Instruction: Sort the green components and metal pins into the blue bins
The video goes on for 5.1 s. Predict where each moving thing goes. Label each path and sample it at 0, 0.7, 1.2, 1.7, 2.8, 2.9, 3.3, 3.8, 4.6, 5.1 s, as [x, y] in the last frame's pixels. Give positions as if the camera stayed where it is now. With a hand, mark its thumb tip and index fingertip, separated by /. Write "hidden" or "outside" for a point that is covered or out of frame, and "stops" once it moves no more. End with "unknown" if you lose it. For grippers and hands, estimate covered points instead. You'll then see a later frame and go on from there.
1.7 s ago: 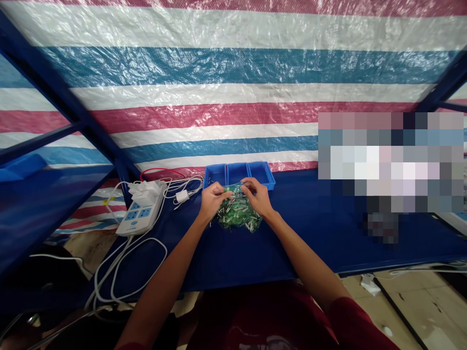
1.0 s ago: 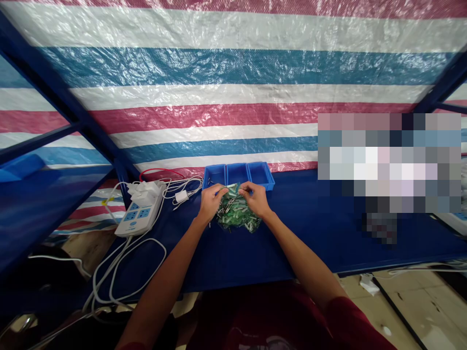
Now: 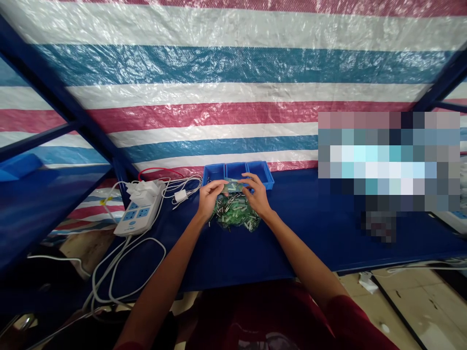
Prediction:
left hand: [223, 184]/[227, 184] [230, 187]/[229, 187] [231, 189]/[227, 197] [220, 163]/[219, 160] [228, 189]/[230, 187] [229, 190]/[231, 185] [231, 191]/[233, 191] [229, 190]/[230, 193] [230, 181]/[231, 181] [233, 190]/[234, 185]
right hand: [242, 186]/[237, 183] [241, 189]/[233, 185] [239, 188]/[240, 186] [247, 184]/[243, 184] [242, 188]/[243, 188] [241, 188]/[243, 189] [238, 188]/[239, 190] [237, 190]/[236, 189] [246, 176]/[243, 183] [240, 186]/[236, 188]

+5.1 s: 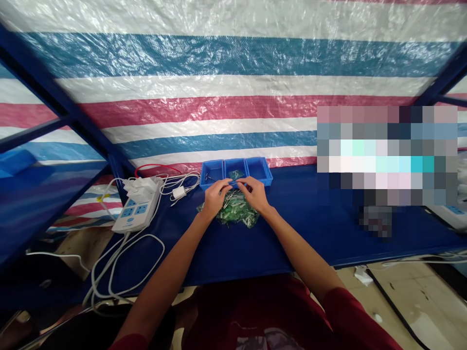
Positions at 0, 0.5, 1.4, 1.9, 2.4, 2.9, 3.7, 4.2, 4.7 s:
thin metal pin: [234, 186] [234, 186] [231, 186] [233, 187] [210, 169] hidden hidden hidden hidden
left hand: [231, 186]/[232, 181] [230, 186]/[232, 187] [228, 185]/[228, 185] [229, 186]/[232, 181] [209, 176]/[211, 170] [220, 182]/[225, 180] [233, 189]/[233, 189] [230, 186]/[232, 186] [228, 184]/[228, 186]
right hand: [238, 182]/[234, 184] [239, 183]/[238, 187] [242, 179]/[238, 182] [237, 185]/[236, 187] [241, 182]/[237, 185] [237, 197]/[236, 197] [241, 186]/[239, 187] [237, 184]/[236, 187] [236, 184]/[236, 191]

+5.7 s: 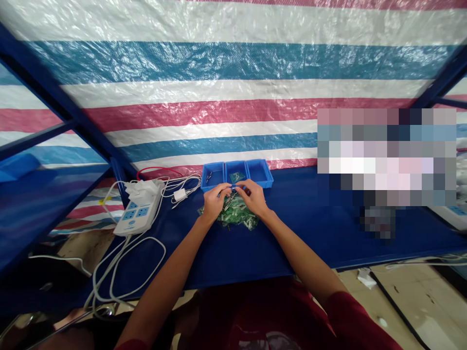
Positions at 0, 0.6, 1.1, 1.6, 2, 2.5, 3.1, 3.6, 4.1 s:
thin metal pin: [233, 188] [234, 189] [234, 188] [209, 173] hidden hidden hidden hidden hidden
small clear packet with green component: hidden hidden hidden hidden hidden [243, 200] [239, 191] [233, 184] [235, 186]
left hand: [227, 188]/[231, 187] [232, 189]/[233, 192] [232, 188]/[231, 188] [211, 180]/[211, 175] [220, 183]/[223, 182] [225, 187]/[229, 187] [235, 193]/[235, 188] [231, 188]/[227, 184] [233, 190]/[233, 186]
right hand: [236, 187]/[235, 188] [237, 188]/[236, 190] [236, 187]/[235, 193] [240, 185]/[238, 190] [244, 197]/[241, 196] [243, 206]/[239, 201] [244, 188]/[242, 189] [240, 188]/[234, 182] [238, 187]/[236, 188]

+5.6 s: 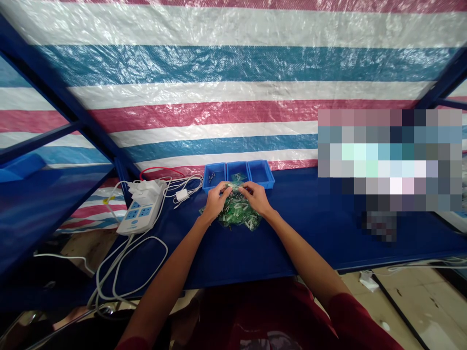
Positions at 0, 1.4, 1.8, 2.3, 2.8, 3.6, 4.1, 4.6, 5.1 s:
left hand: [232, 188]/[232, 187] [229, 189]/[233, 185] [232, 186]/[231, 185] [233, 188]/[232, 191] [231, 188]/[231, 189] [234, 188]/[229, 195] [220, 180]/[220, 176] [232, 191]/[233, 193] [232, 190]/[234, 191]
right hand: [239, 188]/[240, 190] [243, 187]/[238, 186] [241, 186]/[241, 184] [243, 185]/[242, 187] [245, 189]/[238, 189] [239, 188]/[244, 193] [247, 183]/[246, 177] [245, 195]/[242, 193] [248, 195]/[246, 195]

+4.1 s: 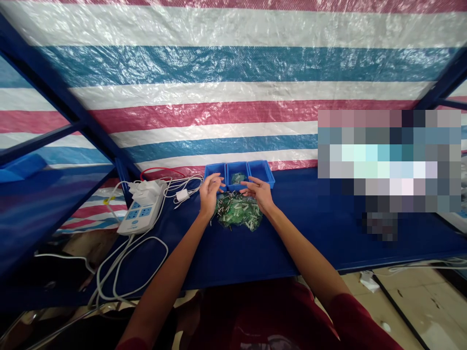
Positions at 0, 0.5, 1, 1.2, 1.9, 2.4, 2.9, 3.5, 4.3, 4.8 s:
left hand: [220, 180]/[220, 176] [232, 191]/[234, 193] [232, 190]/[234, 192] [232, 190]/[234, 191] [233, 189]/[234, 192] [233, 188]/[232, 193] [233, 189]/[232, 192] [232, 188]/[231, 189] [233, 189]/[237, 186] [233, 188]/[232, 186]
right hand: [247, 183]/[246, 178] [245, 195]/[242, 193] [248, 195]/[246, 195] [247, 194]/[246, 195] [240, 188]/[238, 190] [239, 188]/[238, 191] [239, 188]/[239, 190] [239, 188]/[239, 192] [244, 185]/[241, 189] [240, 189]/[239, 192]

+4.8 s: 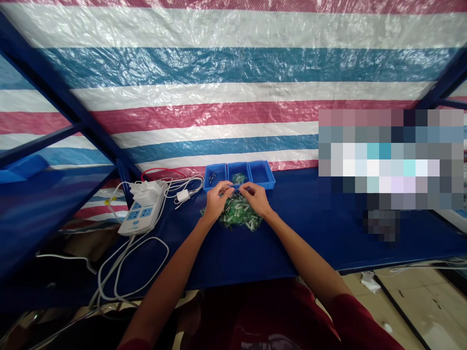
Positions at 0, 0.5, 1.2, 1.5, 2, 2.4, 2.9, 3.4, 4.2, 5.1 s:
thin metal pin: [236, 189] [237, 188] [237, 189] [237, 189] [233, 191] [236, 183] [225, 177] hidden hidden hidden
left hand: [233, 189]/[233, 187] [233, 190]/[232, 191] [234, 189]/[233, 194] [235, 189]/[233, 190] [230, 186]/[230, 188] [230, 188]/[237, 183] [220, 178]/[220, 177] [228, 185]/[229, 186] [232, 184]/[233, 186] [234, 191]/[234, 193]

